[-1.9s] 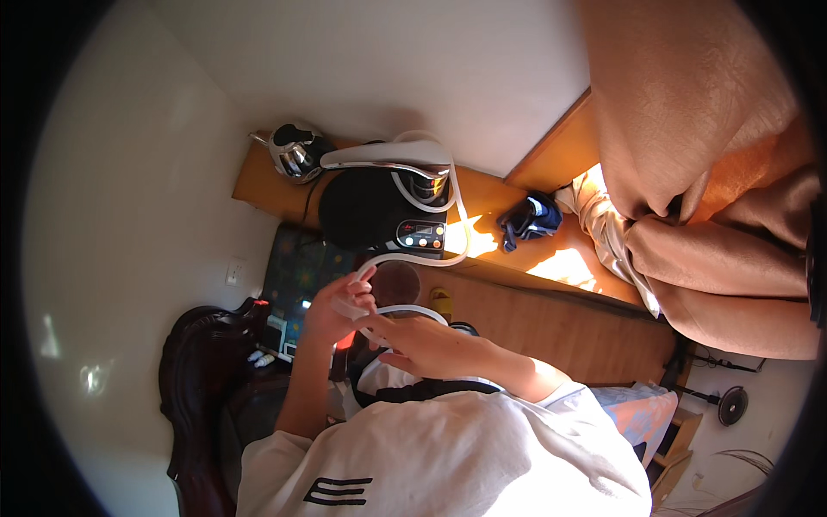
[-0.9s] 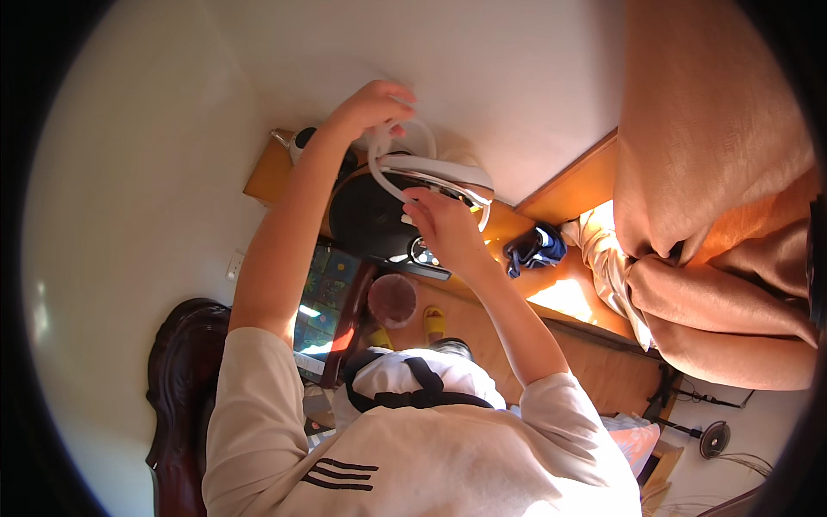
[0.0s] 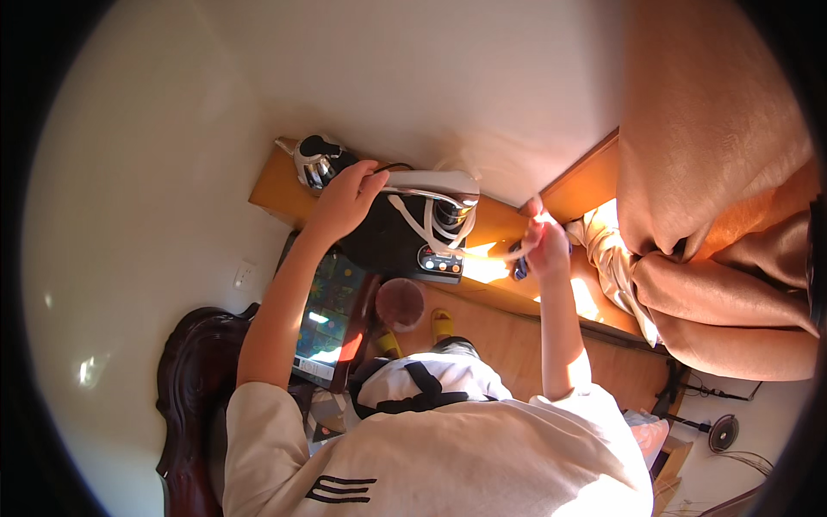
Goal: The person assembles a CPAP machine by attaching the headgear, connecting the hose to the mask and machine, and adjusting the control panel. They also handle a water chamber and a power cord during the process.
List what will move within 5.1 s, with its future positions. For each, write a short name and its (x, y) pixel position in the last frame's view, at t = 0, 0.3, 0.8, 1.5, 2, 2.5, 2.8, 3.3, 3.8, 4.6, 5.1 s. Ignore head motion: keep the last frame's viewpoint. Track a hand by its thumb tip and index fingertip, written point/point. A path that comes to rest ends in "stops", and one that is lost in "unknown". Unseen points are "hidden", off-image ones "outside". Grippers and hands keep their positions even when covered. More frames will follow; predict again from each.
white flexible hose: (459, 242) (473, 244) (472, 223) (457, 237) (433, 241) (428, 236) (432, 233) (418, 223) (419, 229) (414, 239) (416, 239)
left hand: (381, 175)/(372, 169) (413, 270)/(401, 246) (444, 299)/(442, 290) (418, 279)/(417, 274) (378, 232)/(378, 224) (388, 194)/(389, 187) (403, 194)/(398, 191) (414, 260)/(414, 243) (410, 230)/(412, 227) (394, 246)/(396, 241) (382, 265)/(385, 260)
right hand: (539, 210)/(529, 205) (486, 256)/(474, 253) (488, 226)/(479, 223) (477, 211)/(475, 217) (467, 218)/(479, 212) (479, 264)/(487, 247) (480, 269)/(481, 256) (432, 249)/(420, 233) (442, 246)/(436, 233) (441, 250)/(439, 241) (407, 260)/(407, 244)

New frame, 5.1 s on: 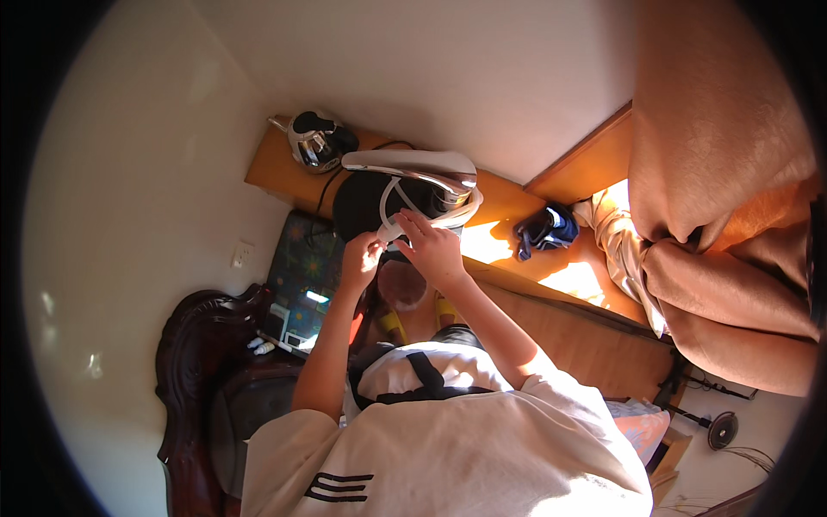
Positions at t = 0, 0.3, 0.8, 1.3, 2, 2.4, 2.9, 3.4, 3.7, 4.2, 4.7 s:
white flexible hose: (413, 217) (413, 216) (426, 221) (426, 220) (426, 220) (426, 220) (426, 220) (426, 220) (425, 214) (429, 203) (431, 199)
black power cord: (322, 195) (322, 195) (322, 195) (322, 210) (315, 231) (340, 298) (454, 294) (508, 219) (466, 168) (417, 183) (376, 188)
left hand: (379, 244)/(382, 239) (361, 239)/(362, 231) (352, 238)/(357, 215) (309, 242)/(299, 228) (296, 282)/(304, 294) (289, 248)/(292, 262) (379, 243)/(380, 233) (440, 263)/(437, 244) (446, 263)/(445, 245) (437, 255)/(436, 243) (427, 249)/(439, 226)
right hand: (403, 239)/(403, 223) (421, 232)/(422, 220) (435, 248)/(437, 222) (470, 295)/(480, 272) (445, 308)/(439, 297) (362, 324)/(356, 304) (549, 294)/(534, 302) (554, 184)/(551, 184) (409, 132)/(406, 136) (351, 173)/(349, 170) (343, 239)/(344, 235)

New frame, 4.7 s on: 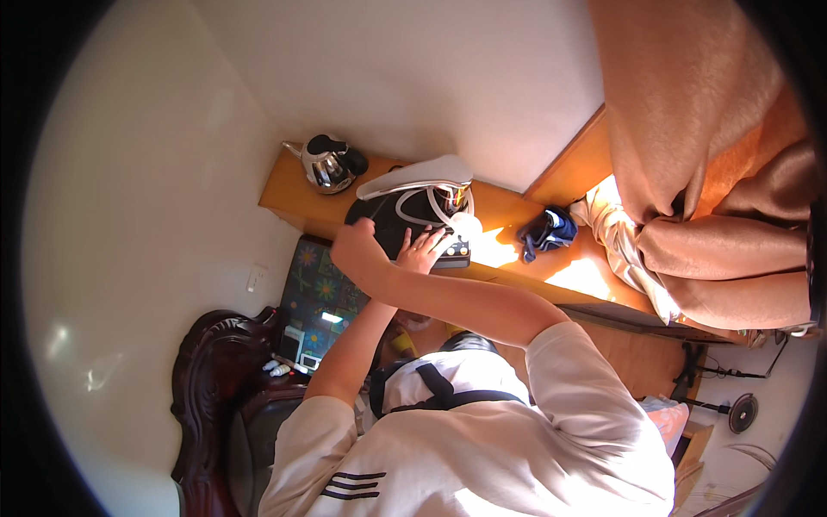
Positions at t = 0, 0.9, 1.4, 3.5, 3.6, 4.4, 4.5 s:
black water dispenser base with silver spout: (411, 217) (403, 218) (403, 218) (409, 229) (411, 229) (469, 231) (470, 231)
white flexible hose: (434, 213) (430, 225) (426, 222) (507, 236) stops
black power cord: (385, 203) (420, 234) stops
left hand: (435, 260)/(444, 237) (387, 267)/(384, 261) (374, 226)/(376, 219) (370, 250)/(373, 253) (370, 251)/(373, 254) (430, 239)/(421, 250) (425, 249)/(408, 255)
right hand: (357, 254)/(357, 250) (456, 271)/(451, 256) (464, 275)/(457, 262) (518, 250)/(530, 235) (525, 244)/(540, 226) (547, 247)/(560, 226) (553, 248)/(560, 230)

